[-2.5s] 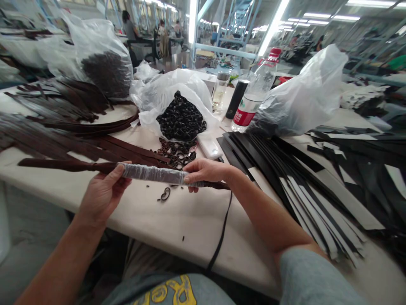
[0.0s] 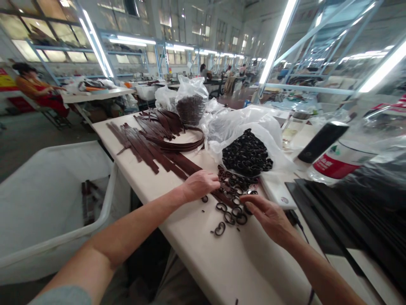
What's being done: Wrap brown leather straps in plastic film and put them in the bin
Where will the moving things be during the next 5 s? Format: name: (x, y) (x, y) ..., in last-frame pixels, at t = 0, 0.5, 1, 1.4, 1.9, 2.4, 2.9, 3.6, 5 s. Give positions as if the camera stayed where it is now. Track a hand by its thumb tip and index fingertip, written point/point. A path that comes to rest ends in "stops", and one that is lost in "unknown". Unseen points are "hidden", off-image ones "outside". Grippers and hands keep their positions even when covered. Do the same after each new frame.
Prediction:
brown leather strap with tapered ends: (213, 188) (243, 212) (268, 243) (249, 262) (240, 230) (310, 268) (305, 263) (303, 251) (340, 259)
left hand: (217, 187)/(214, 189) (300, 304)/(290, 303) unknown
right hand: (245, 202)/(240, 200) (243, 202)/(240, 210) (245, 200)/(244, 207) (228, 236)/(231, 251) (255, 251)/(237, 214) (261, 228)/(259, 211) (222, 227)/(221, 218) (225, 226)/(226, 231) (244, 207)/(245, 210)

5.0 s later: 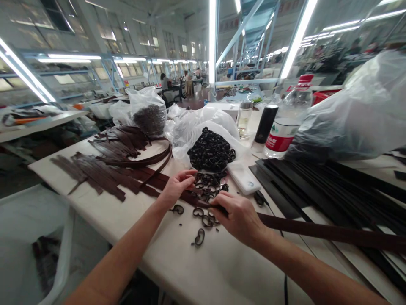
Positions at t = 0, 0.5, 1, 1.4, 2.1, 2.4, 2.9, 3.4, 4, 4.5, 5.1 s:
brown leather strap with tapered ends: (292, 226) (291, 231) (290, 234) (283, 227) (278, 226) (276, 240) (268, 239) (237, 211) (250, 247) (254, 251) (198, 206)
small dark leather loop: hidden (195, 204) (196, 212) (192, 207) (189, 209) (188, 211) hidden hidden hidden hidden (161, 231)
left hand: (195, 179)/(196, 174) (195, 207)/(194, 200) (199, 218)/(198, 206) (194, 209)/(194, 202) (190, 211)/(190, 203) (189, 214)/(189, 205) (204, 218)/(204, 208) (183, 211)/(182, 199) (189, 248)/(187, 230) (199, 249)/(197, 235) (172, 236)/(160, 219)
right hand: (213, 207)/(214, 209) (211, 207)/(212, 209) (208, 217)/(209, 221) (207, 214)/(204, 206) (205, 219)/(203, 206) (204, 220)/(206, 216) (204, 218)/(208, 217) (200, 234)/(199, 228) (198, 244)/(195, 232) (198, 242)/(204, 241) (211, 207)/(199, 201)

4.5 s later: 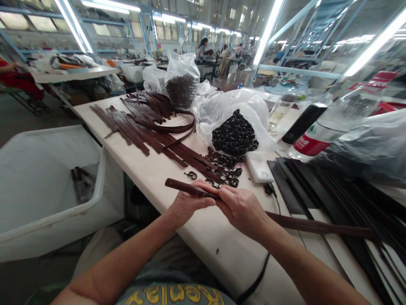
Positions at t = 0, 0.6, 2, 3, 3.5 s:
brown leather strap with tapered ends: (260, 215) (220, 171) (229, 194) (204, 211) (218, 205)
small dark leather loop: hidden (188, 179) (203, 197) hidden hidden
left hand: (213, 201)/(213, 192) (195, 185)/(189, 170) (204, 205)/(200, 194) (156, 163)/(160, 160) (193, 184)/(197, 178)
right hand: (213, 197)/(215, 200) (231, 175)/(219, 170) (214, 191)/(215, 195) (204, 223)/(212, 234) (210, 191)/(206, 200)

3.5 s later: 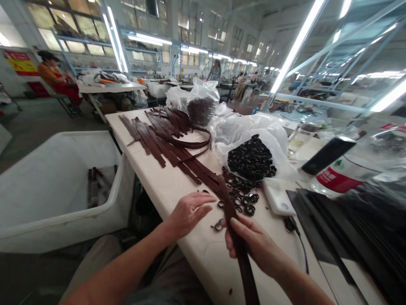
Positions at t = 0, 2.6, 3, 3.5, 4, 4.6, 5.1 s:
brown leather strap with tapered ends: (237, 237) hidden (241, 253) (247, 267) (250, 256) (241, 259) (243, 262)
clear plastic film sleeve: hidden (212, 149) (218, 198) (226, 218) (229, 212) (214, 170) (213, 169)
left hand: (211, 207)/(214, 200) (212, 152)/(213, 155) (216, 211)/(208, 214) (225, 231)/(218, 225) (228, 238)/(227, 241) (215, 173)/(214, 177) (214, 173)/(214, 178)

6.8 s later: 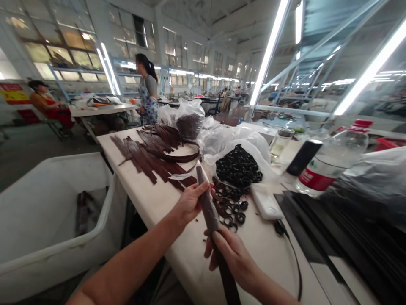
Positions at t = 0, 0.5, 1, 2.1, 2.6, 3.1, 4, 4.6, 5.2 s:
brown leather strap with tapered ends: (220, 254) (229, 257) (228, 256) hidden hidden (145, 296) (147, 298) (145, 301) outside
clear plastic film sleeve: (203, 182) (209, 186) (211, 181) hidden (99, 184) (122, 254) (128, 254) (130, 246) (124, 263)
left hand: (209, 180)/(210, 185) (214, 182)/(216, 185) (217, 194)/(220, 199) unknown
right hand: (212, 230)/(205, 239) (215, 225)/(210, 232) (217, 224)/(214, 239) unknown

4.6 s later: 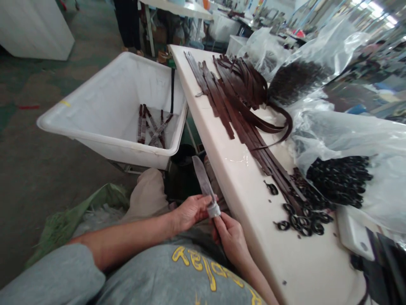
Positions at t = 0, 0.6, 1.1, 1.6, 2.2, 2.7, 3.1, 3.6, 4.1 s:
brown leather strap with tapered ends: (221, 236) (222, 242) (226, 244) (264, 278) (256, 222) outside outside outside outside
clear plastic film sleeve: (207, 186) (205, 198) (213, 209) (258, 273) (272, 220) outside outside outside outside
left hand: (210, 192)/(213, 196) (204, 181)/(207, 181) (220, 214)/(222, 211) (247, 244)/(235, 237) (187, 131)/(199, 133) (312, 218)/(316, 222) (316, 220)/(321, 235) (325, 240)/(303, 237) (322, 240)/(301, 241)
right hand: (213, 215)/(212, 228) (215, 225)/(212, 238) (235, 218)/(225, 212) (255, 210)/(238, 217) (320, 282)/(293, 275) unknown

